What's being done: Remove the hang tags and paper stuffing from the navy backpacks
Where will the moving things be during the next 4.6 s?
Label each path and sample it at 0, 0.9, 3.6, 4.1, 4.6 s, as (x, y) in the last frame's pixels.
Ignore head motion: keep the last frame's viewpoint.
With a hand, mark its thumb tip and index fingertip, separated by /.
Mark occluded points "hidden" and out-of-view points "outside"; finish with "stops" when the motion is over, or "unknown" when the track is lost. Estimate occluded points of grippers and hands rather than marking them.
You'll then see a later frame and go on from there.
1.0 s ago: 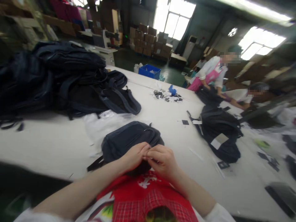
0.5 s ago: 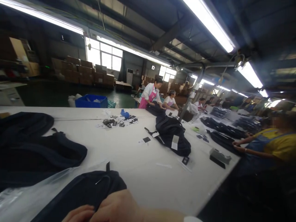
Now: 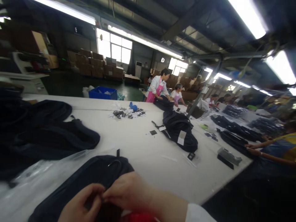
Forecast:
navy backpack: (88, 182) (94, 192) hidden hidden hidden
left hand: (102, 191)/(103, 190) (116, 206)/(118, 199) unknown
right hand: (106, 201)/(106, 197) (160, 181)/(160, 180) unknown

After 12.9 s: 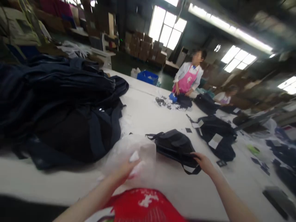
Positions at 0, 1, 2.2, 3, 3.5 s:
navy backpack with black back panel: (176, 148) (185, 159) (185, 159) (185, 159) (185, 163)
white paper stuffing wad: (136, 163) (199, 202) (192, 199) (193, 194) (186, 194)
left hand: (144, 160)/(143, 160) (200, 208)/(195, 200) (201, 199)/(198, 200) (197, 199)/(195, 200) (192, 193)/(189, 189)
right hand: (193, 159)/(190, 156) (212, 183)/(203, 182) (217, 192)/(214, 190) unknown

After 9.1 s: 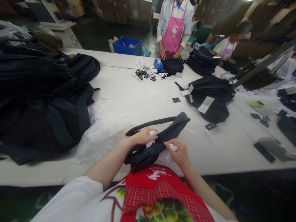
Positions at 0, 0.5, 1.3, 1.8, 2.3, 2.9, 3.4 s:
navy backpack with black back panel: (155, 145) (138, 150) (151, 147) (152, 150) (149, 158) (136, 169) (140, 167)
white paper stuffing wad: (152, 137) (103, 149) (128, 161) (148, 145) (150, 163) (153, 147) (140, 146)
white paper stuffing piece: (168, 153) (180, 141) (182, 145) (178, 148) (181, 154) (150, 193) (138, 210)
left hand: (157, 138)/(158, 139) (109, 154)/(113, 152) (136, 153)/(135, 147) (153, 145)/(149, 146) (159, 158)/(157, 160) (164, 152)/(158, 155) (155, 148)/(149, 145)
right hand: (168, 144)/(167, 146) (174, 138)/(174, 129) (178, 138)/(178, 134) (180, 141)/(180, 134) (176, 142)/(180, 142) (153, 185)/(147, 176) (141, 199)/(136, 187)

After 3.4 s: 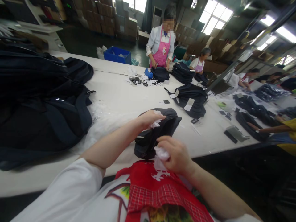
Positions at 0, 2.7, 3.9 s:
navy backpack with black back panel: (157, 133) (153, 134) (158, 125)
left hand: (167, 118)/(162, 118) (168, 115)/(164, 114) (147, 137)/(149, 135)
right hand: (161, 152)/(157, 146) (161, 141)/(164, 144) (141, 139)/(142, 137)

